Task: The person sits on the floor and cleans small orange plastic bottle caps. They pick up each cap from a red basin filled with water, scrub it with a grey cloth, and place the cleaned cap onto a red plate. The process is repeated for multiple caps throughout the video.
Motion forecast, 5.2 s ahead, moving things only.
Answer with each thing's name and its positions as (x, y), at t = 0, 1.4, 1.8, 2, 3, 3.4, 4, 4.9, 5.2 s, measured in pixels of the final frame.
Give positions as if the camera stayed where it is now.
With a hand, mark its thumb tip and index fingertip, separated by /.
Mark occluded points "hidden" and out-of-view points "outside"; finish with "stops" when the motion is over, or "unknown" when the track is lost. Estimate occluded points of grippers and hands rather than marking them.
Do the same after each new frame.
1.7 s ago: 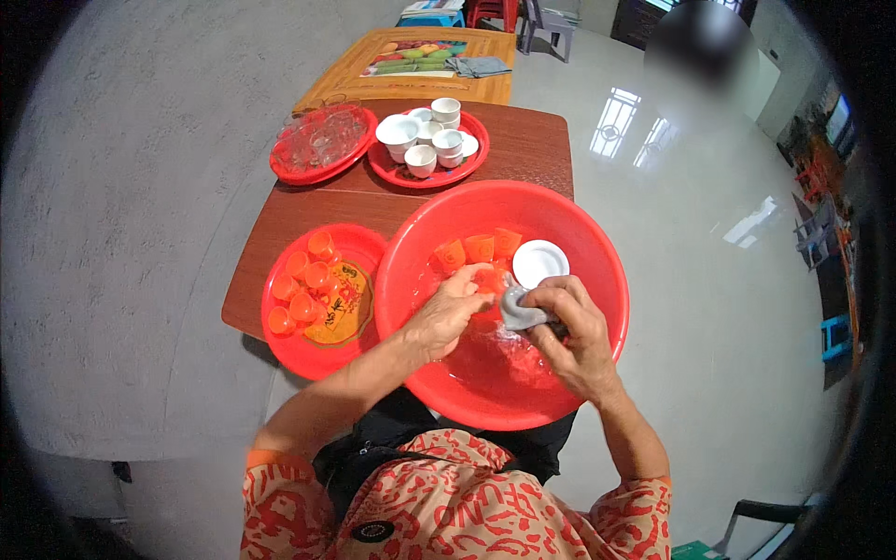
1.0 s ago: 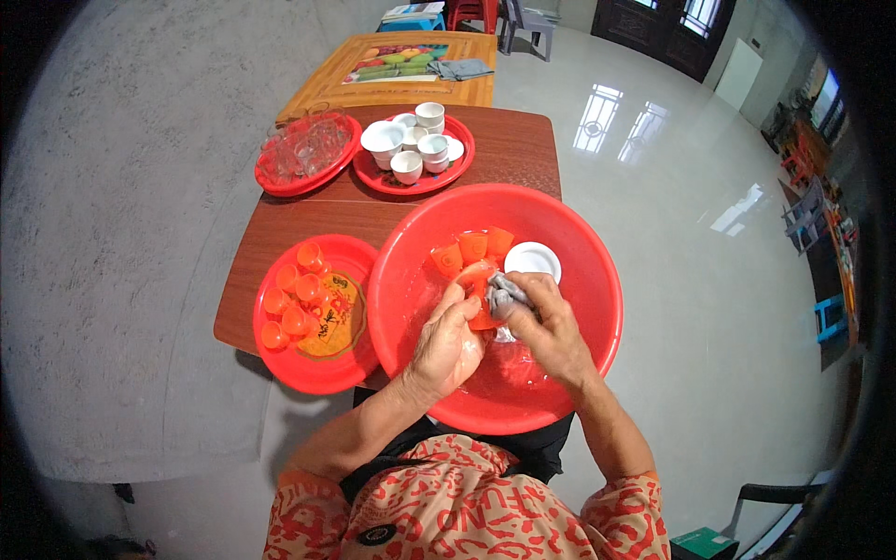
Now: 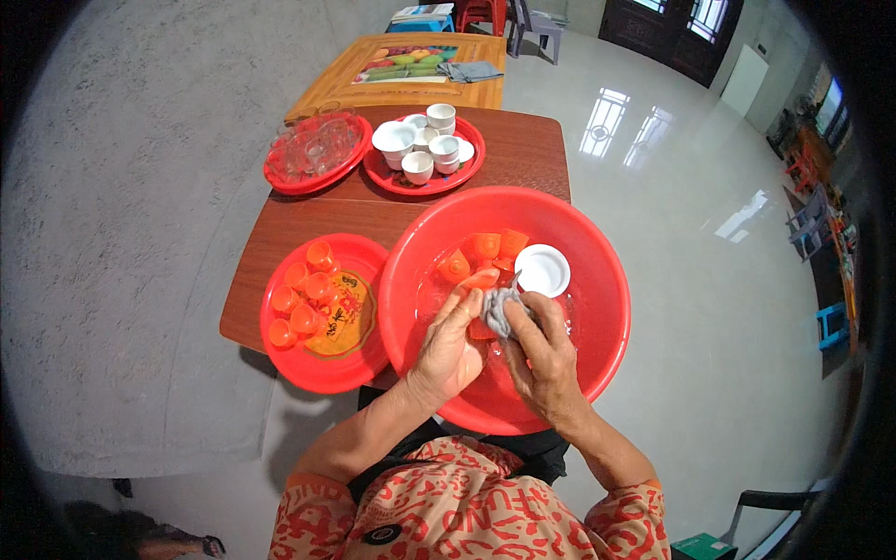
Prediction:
grey cloth: (500, 309) (511, 298) (487, 320) (513, 317) (492, 316) (510, 313) (500, 327) (471, 323) (529, 319)
small orange plastic cup: (480, 316) (492, 321) (486, 320) (484, 319) (477, 302) (483, 306) (484, 312) (471, 299) (496, 325)
left hand: (473, 293)/(491, 273) (473, 297)/(500, 288) (468, 294)/(493, 290) (474, 294)/(496, 290) (460, 285)/(493, 282) (464, 285)/(492, 279) (467, 290)/(490, 281) (466, 296)/(488, 291) (497, 309)/(499, 286)
right hand: (506, 339)/(508, 304) (522, 314)/(516, 285) (503, 345)/(492, 316) (526, 334)/(515, 311) (507, 339)/(502, 311) (504, 343)/(499, 312) (504, 343)/(487, 313) (492, 335)/(496, 311) (547, 324)/(541, 308)

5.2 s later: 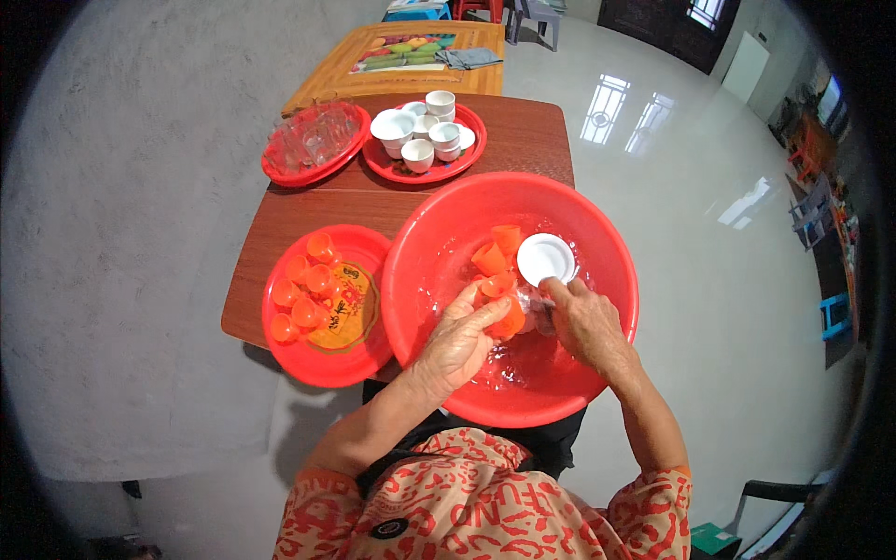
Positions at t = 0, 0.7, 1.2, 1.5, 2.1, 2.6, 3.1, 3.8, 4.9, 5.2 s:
grey cloth: (538, 308) (531, 305) (541, 298) (560, 306) (516, 323) (503, 326) (555, 313) (510, 310) (539, 310) (527, 317)
small orange plastic cup: (504, 315) (498, 315) (500, 315) (501, 311) (497, 314) (501, 296) (507, 309) hidden (509, 317) (499, 310)
left hand: (505, 299)/(507, 275) (514, 327)/(516, 298) (515, 327)/(514, 300) (515, 327)/(501, 294) (521, 342)/(503, 275) (525, 352)/(507, 267) (521, 321)/(511, 280) (482, 295)/(509, 288) (494, 292)/(523, 286) (488, 286)/(516, 282)
right hand: (555, 313)/(549, 297) (537, 320)/(536, 296) (544, 306)/(544, 287) (560, 330)/(557, 320) (541, 338)/(532, 318) (524, 341)/(514, 320) (560, 316)/(554, 307) (528, 318)/(523, 295) (549, 330)/(544, 308) (538, 345)/(531, 326)

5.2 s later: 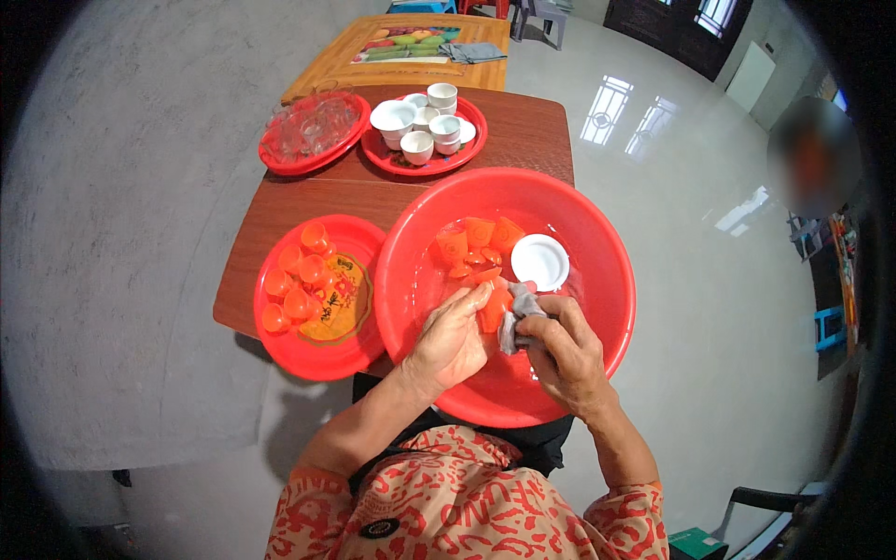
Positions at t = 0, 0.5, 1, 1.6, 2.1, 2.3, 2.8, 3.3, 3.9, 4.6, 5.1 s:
grey cloth: (519, 315) (537, 349) (537, 349) (537, 349) (537, 349) (537, 349) (537, 349) (514, 358) (520, 363) (496, 289) (495, 296)
small orange plastic cup: (491, 307) (510, 305) (515, 327) (415, 235) (350, 246) (349, 250) (340, 248) stops
small orange plastic cup: (451, 249) (451, 249) (451, 249) (451, 249) (451, 249) (451, 249) (451, 249) (451, 249) (469, 238) (476, 262) (482, 284)
left hand: (480, 282)/(509, 279) (496, 278)/(519, 270) (518, 297)/(513, 276) (391, 313)/(372, 293) (373, 321)/(352, 290) (375, 318)/(355, 287) (368, 316)/(352, 288) (435, 304)/(430, 274) (469, 254)/(457, 236) (504, 305)/(505, 274) (495, 304)/(494, 278)
right hand: (530, 343)/(524, 324) (551, 340)/(552, 304) (556, 316)/(542, 298) (428, 229)/(426, 220) (364, 235)/(371, 228) (364, 241)/(371, 233) (366, 235)/(377, 218) (523, 359)/(515, 335) (512, 370)/(524, 351) (505, 304)/(505, 268) (520, 309)/(506, 291)

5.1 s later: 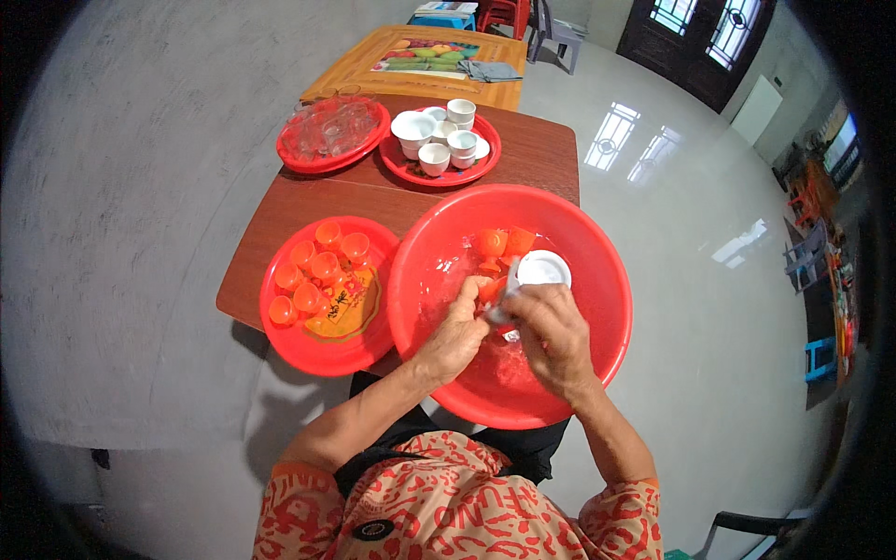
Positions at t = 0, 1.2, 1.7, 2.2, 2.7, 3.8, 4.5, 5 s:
grey cloth: (504, 304) (490, 311) (556, 306) (553, 332) (555, 349) (536, 343) (540, 352) (504, 319)
small orange plastic cup: (491, 293) hidden (509, 315) (510, 330) (521, 339) (502, 321) (487, 300) (494, 299)
left hand: (502, 312)/(502, 288) (478, 289)/(503, 279) (517, 334)/(513, 285) (518, 354)/(520, 316) (511, 355)/(524, 322) (498, 340)/(513, 304) (488, 297)/(499, 293) (478, 304)/(502, 295)
right hand: (526, 318)/(516, 299) (499, 321)/(502, 301) (554, 312)/(556, 289) (544, 349)/(551, 317) (550, 355)/(548, 338) (533, 350)/(530, 336) (546, 356)/(540, 348) (504, 338)/(508, 314)

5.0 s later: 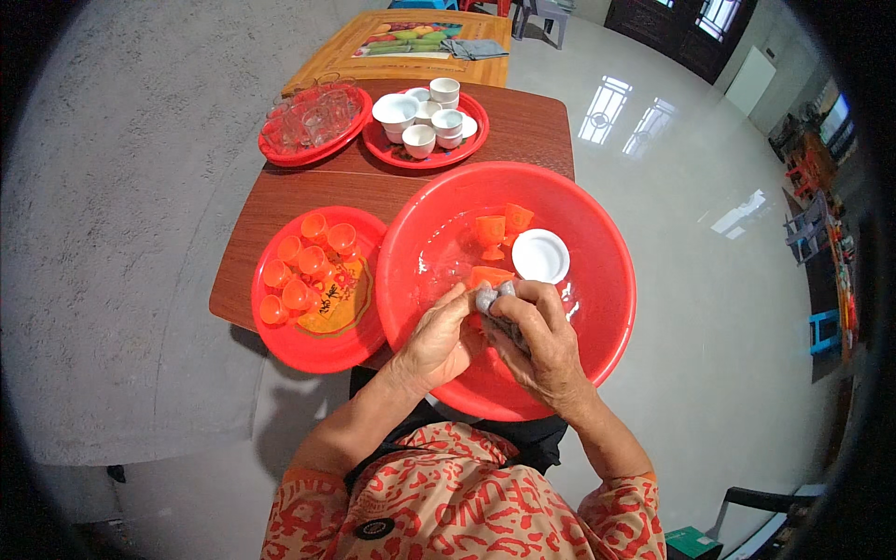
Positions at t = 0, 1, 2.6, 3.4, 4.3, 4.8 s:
grey cloth: (497, 305) (549, 290) (522, 309) (539, 324) (516, 347) (516, 347)
small orange plastic cup: (486, 284) (502, 287) (493, 296) (462, 308) (282, 337) (292, 329)
left hand: (471, 290)/(495, 280) (510, 312)/(511, 270) (497, 318)/(493, 274) (486, 324)/(463, 274) (320, 345)/(285, 325) (326, 342)/(295, 330)
right hand: (499, 326)/(501, 300) (546, 310)/(547, 289) (538, 340)/(532, 329) (554, 349)/(549, 340) (356, 369)/(335, 320) (344, 360)/(328, 323)

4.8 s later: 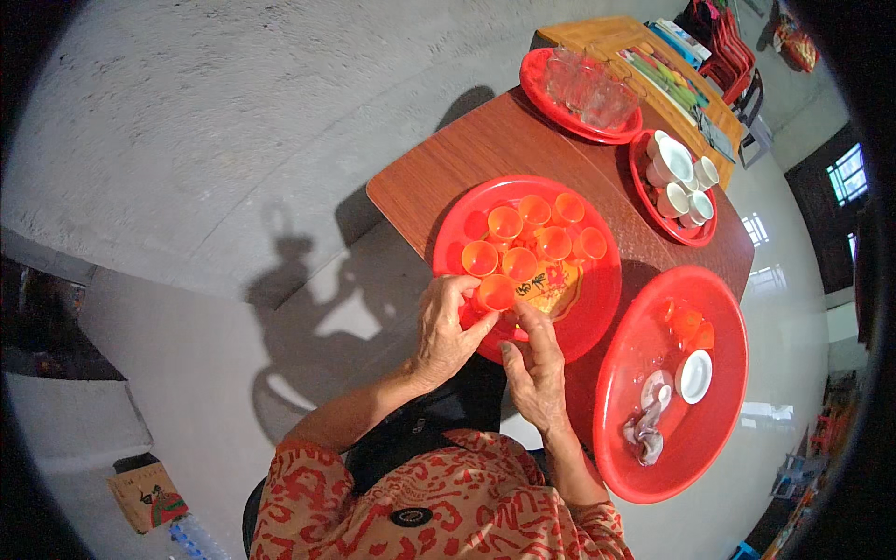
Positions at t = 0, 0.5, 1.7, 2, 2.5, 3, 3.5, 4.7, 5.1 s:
grey cloth: (647, 431) (647, 431) (616, 415) (616, 419) (662, 398) (670, 384) (669, 395) (664, 394) (674, 403)
small orange plastic cup: (685, 323) (685, 323) (643, 343) (634, 347) (670, 374) (675, 376) (655, 395) (675, 379) (664, 401)
left hand: (491, 315)/(475, 285) (481, 321)/(456, 278) (649, 325)/(664, 307) (648, 349)/(645, 336) (653, 352)/(671, 370) (659, 354)/(678, 366) (658, 359)/(670, 372) (657, 358)/(674, 368) (672, 371)/(684, 379)
right hand: (507, 350)/(518, 305) (501, 352)/(521, 306) (609, 434)/(612, 417) (613, 433)/(616, 417) (658, 417)/(687, 400) (658, 411)/(682, 394) (671, 412)/(682, 397) (658, 419)/(684, 403) (674, 417)/(678, 400)

